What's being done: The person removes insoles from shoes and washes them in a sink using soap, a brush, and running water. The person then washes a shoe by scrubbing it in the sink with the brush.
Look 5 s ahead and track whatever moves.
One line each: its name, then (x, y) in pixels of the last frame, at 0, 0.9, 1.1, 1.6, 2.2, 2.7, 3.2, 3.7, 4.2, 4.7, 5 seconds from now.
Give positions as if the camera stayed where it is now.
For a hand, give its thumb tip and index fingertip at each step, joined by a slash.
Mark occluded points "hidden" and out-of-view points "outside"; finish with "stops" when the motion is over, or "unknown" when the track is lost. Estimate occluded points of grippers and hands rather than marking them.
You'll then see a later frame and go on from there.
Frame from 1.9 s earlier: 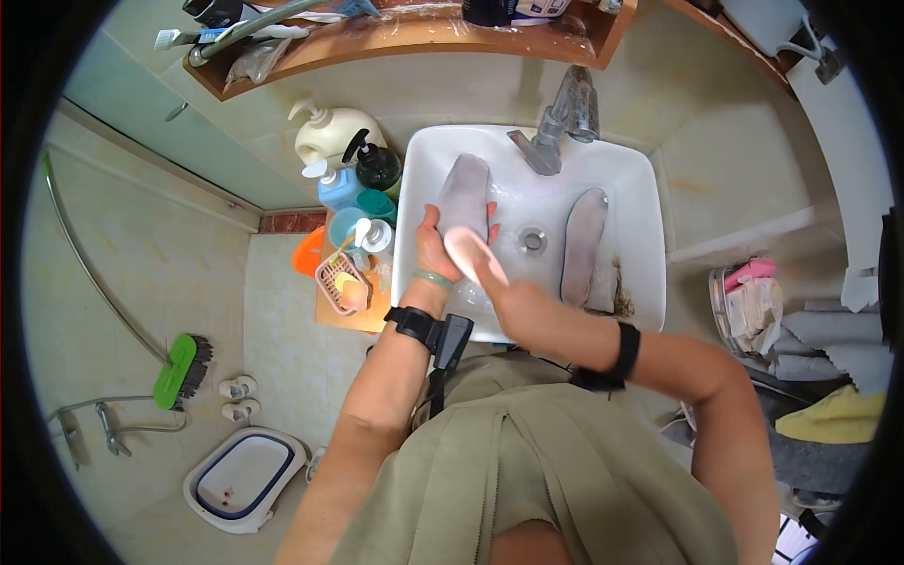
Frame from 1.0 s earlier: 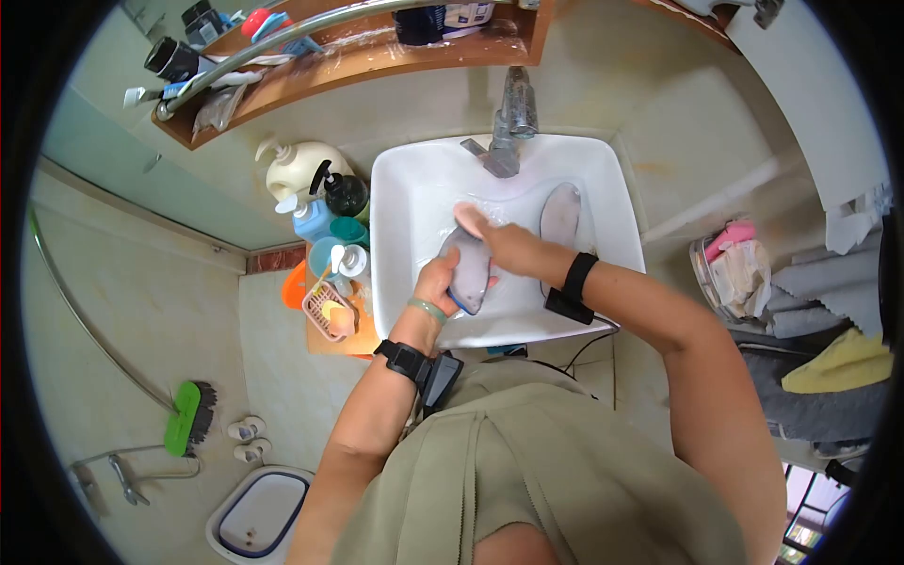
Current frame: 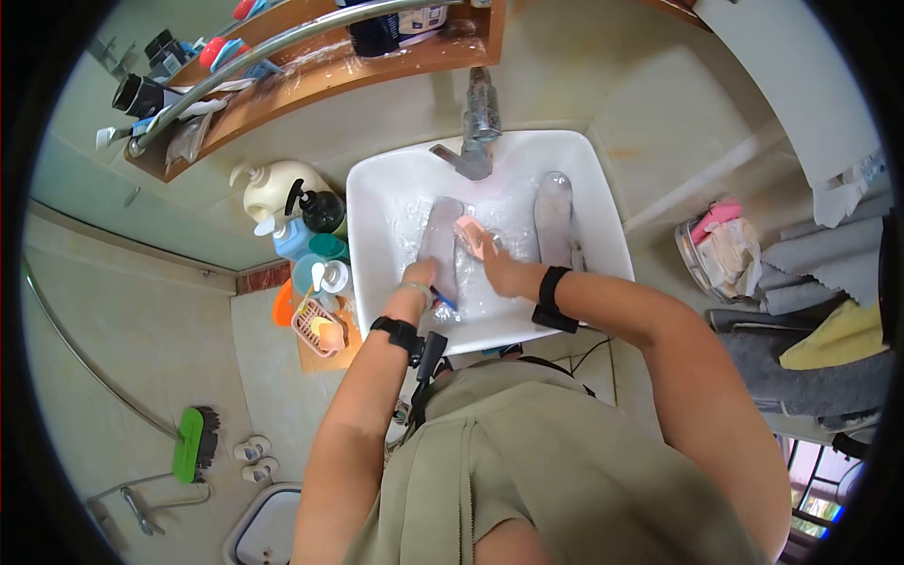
gray insole with blue underside: (441, 250) (438, 245) (447, 256) (456, 253) (471, 272) (432, 233) (441, 254) (467, 268) (435, 266) (406, 275) (415, 277)
pink scrub brush: (473, 237) (485, 235) (476, 237) (468, 227) (474, 240) (517, 212) (438, 158) (428, 150) (430, 155) (475, 246) (465, 242)
left hand: (433, 252)/(433, 265) (439, 246)/(438, 268) (426, 219)/(426, 232) (427, 230)/(404, 211) (435, 265)/(416, 242) (431, 218)/(425, 220) (455, 276)/(452, 230) (470, 274)/(476, 247) (423, 238)/(437, 238) (385, 256)/(395, 244) (379, 245)/(395, 235)
right hand: (495, 272)/(482, 238) (507, 244)/(509, 242) (498, 242)/(494, 232) (481, 238)/(489, 224) (499, 254)/(496, 237) (541, 228)/(542, 215) (454, 173)/(461, 156) (461, 160)/(454, 144) (467, 160)/(454, 149) (494, 257)/(504, 259) (494, 247)/(482, 238)

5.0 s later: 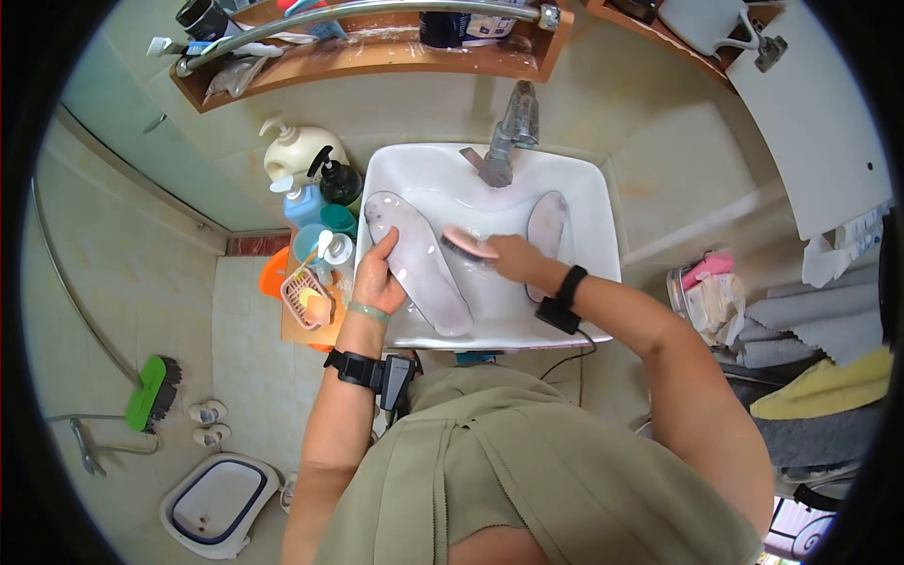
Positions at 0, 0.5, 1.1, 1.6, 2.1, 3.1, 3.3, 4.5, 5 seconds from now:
gray insole with blue underside: (420, 264) (482, 290) (492, 291) (492, 322) (501, 321) (447, 266) (456, 265) (479, 259) (488, 260)
gray insole with blue underside: (545, 233) (545, 233) (545, 233) (545, 233) (545, 233) (545, 233) (545, 233) (469, 272) (485, 274)
pink scrub brush: (470, 244) (451, 160) (460, 176) (478, 284) (485, 245) (469, 289) (519, 306) (513, 267) (512, 202)
left hand: (392, 226)/(409, 220) (473, 241)/(476, 232) (469, 229)/(491, 232) (441, 246)/(481, 254) (461, 246)/(495, 250) (419, 234)/(411, 232) (428, 228)/(418, 226) (456, 229)/(447, 230) (469, 226)/(464, 230)
right hand: (497, 254)/(486, 244) (489, 163)/(480, 158) (491, 180)/(479, 150) (502, 306)/(489, 269) (493, 270)/(484, 232) (496, 300)/(482, 291) (539, 310)/(530, 297) (535, 281)/(533, 275) (528, 221)/(535, 207)

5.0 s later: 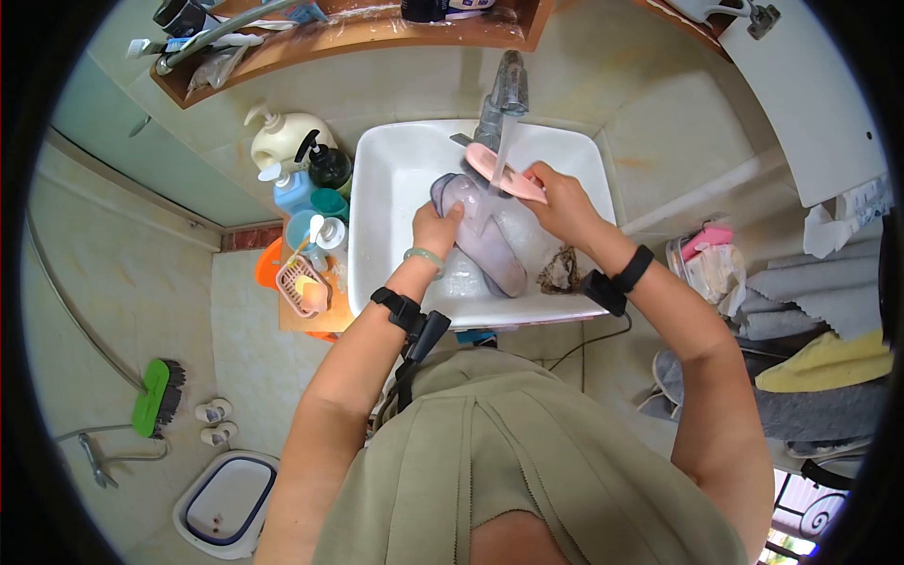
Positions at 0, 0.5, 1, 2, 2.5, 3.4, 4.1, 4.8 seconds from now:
gray insole with blue underside: (483, 236) (439, 201) (477, 226) (470, 234) (478, 244) (471, 238) (478, 231) (454, 209)
gray insole with blue underside: (477, 240) (430, 210) (480, 235) (441, 259) (458, 257) (440, 247) hidden hidden
pink scrub brush: (504, 174) (528, 225) (546, 268) stops
left hand: (462, 201)/(457, 207) (407, 182)/(412, 190) (441, 204)/(434, 199) (443, 191)/(463, 215) (471, 220)/(460, 233) (461, 216)/(464, 233) (452, 220)/(450, 232) (454, 224)/(453, 228)
right hand: (523, 193)/(529, 179) (493, 242)/(494, 186) (510, 231)/(510, 222) (472, 219)/(476, 227) (480, 228)/(486, 225) (472, 200)/(478, 202) (478, 212)/(475, 212) (449, 201)/(459, 203)

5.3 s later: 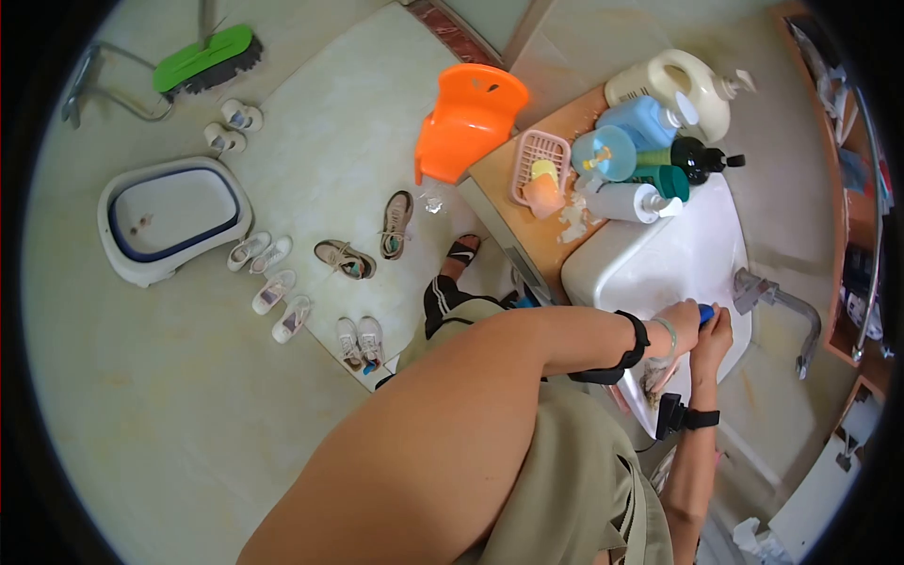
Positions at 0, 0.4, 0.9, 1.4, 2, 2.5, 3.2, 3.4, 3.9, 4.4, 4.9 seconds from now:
gray insole with blue underside: (705, 315) (708, 335) (703, 344) (716, 334) (712, 340) (726, 338) (715, 345) (723, 361) (767, 355) (650, 371) (417, 250)
gray insole with blue underside: hidden hidden hidden hidden hidden hidden hidden hidden hidden (656, 383) (424, 247)
left hand: (692, 329)/(687, 318) (703, 364)/(700, 333) (698, 365)/(698, 342) (691, 366)/(690, 354) (686, 379)/(685, 364) (689, 379)/(692, 363) (690, 395)/(690, 335) (711, 413)/(712, 366) (709, 415)/(708, 332) (634, 450)/(648, 395) (403, 259)/(402, 246)
right hand: (716, 301)/(710, 316) (733, 324)/(724, 308) (723, 318)/(708, 333) (713, 321)/(708, 340) (708, 335)/(704, 353) (709, 336)/(708, 353) (727, 372)/(720, 347) (728, 389)/(735, 363) (765, 388)/(771, 371) (655, 417)/(679, 386) (555, 383)/(552, 360)

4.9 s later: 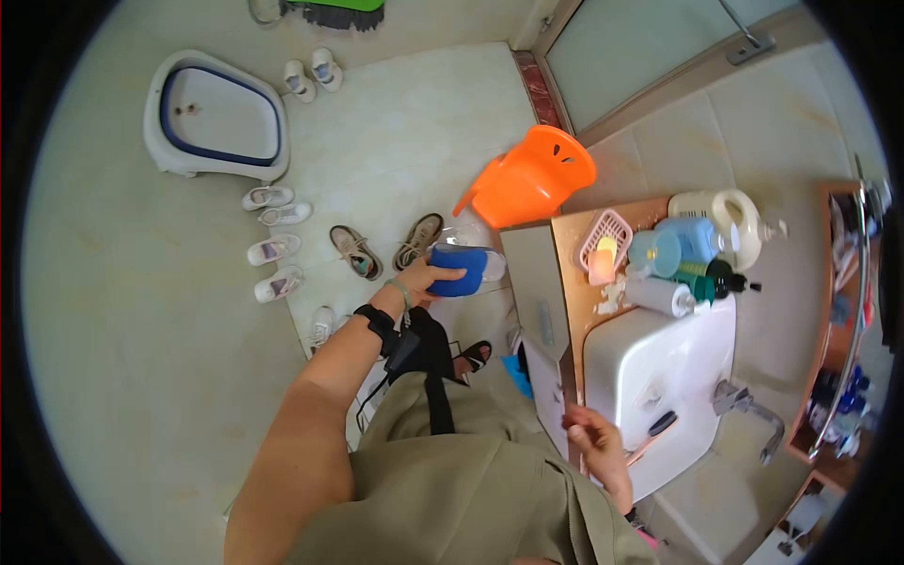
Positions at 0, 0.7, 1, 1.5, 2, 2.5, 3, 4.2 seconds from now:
gray insole with blue underside: (465, 270) (503, 193) (499, 193) (499, 193) (499, 193) hidden hidden hidden
gray insole with blue underside: (476, 270) (505, 188) (489, 203) (489, 203) (489, 203) hidden hidden hidden
beige sneaker: (420, 240) (420, 240) (420, 240) (421, 246) (394, 253) (553, 239) (690, 336) (663, 384)
left hand: (463, 271)/(458, 260) (491, 209)/(475, 200) (434, 252)/(425, 251) (413, 264)/(413, 266) (364, 275)/(369, 268) (499, 339)/(525, 331) (727, 375)/(726, 377) (667, 434)/(675, 436)
right hand: (572, 426)/(572, 406) (502, 350)/(501, 342) (486, 349)/(486, 344) (481, 357)/(481, 351) (513, 332)/(504, 312) outside outside (709, 423)/(695, 407)

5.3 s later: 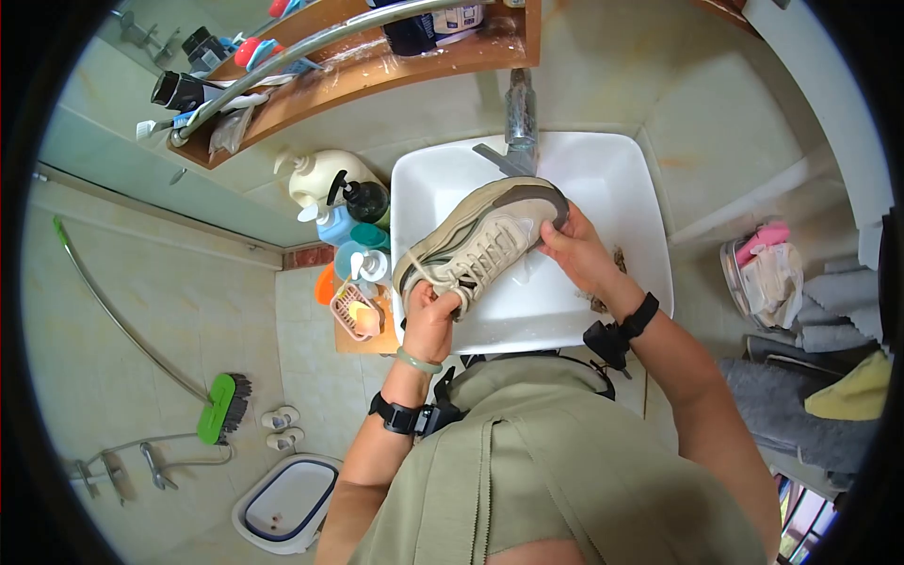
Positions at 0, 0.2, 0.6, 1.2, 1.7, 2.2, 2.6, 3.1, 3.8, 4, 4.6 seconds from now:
beige sneaker: (483, 243) (471, 246) (445, 260) (433, 278) (425, 276) (433, 273) (432, 283) stops
left hand: (461, 288)/(464, 255) (461, 301)/(457, 283) (454, 328)/(451, 308) (454, 352)/(457, 327) (447, 351)/(447, 327) (416, 362)/(417, 311) (435, 361)/(445, 325) (447, 374)/(438, 327) (355, 285)/(384, 257) (348, 282)/(385, 253) (318, 291)/(376, 261)
right hand: (544, 216)/(537, 197) (544, 211)/(532, 194) (543, 220)/(526, 185) (537, 234)/(520, 199) (529, 234)/(518, 203) (531, 240)/(523, 206) (539, 249)/(527, 206) (526, 251)/(519, 200) (496, 144)/(493, 122) (506, 130)/(503, 114) (484, 211)/(469, 171)

